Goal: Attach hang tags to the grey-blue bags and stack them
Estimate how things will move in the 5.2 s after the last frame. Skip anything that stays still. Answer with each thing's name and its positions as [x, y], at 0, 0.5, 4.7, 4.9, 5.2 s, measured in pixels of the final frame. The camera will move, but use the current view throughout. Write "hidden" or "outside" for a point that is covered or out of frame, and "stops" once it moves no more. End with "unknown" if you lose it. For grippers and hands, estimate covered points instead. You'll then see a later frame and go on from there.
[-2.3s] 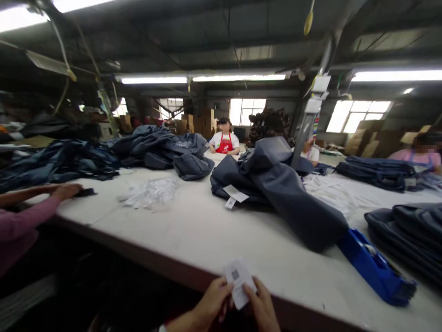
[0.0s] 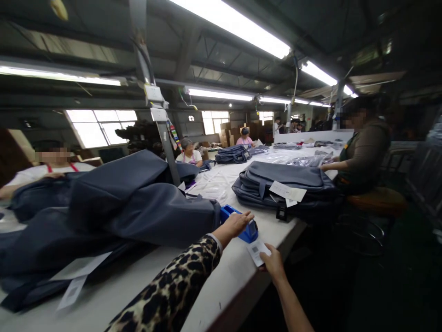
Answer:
white hang tags with QR code: [258, 252] [261, 248] hidden outside outside

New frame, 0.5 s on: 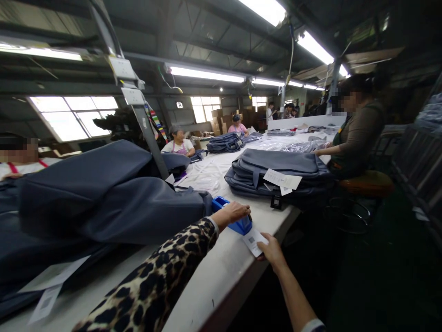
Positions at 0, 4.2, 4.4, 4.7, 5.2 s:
white hang tags with QR code: [255, 242] hidden outside stops

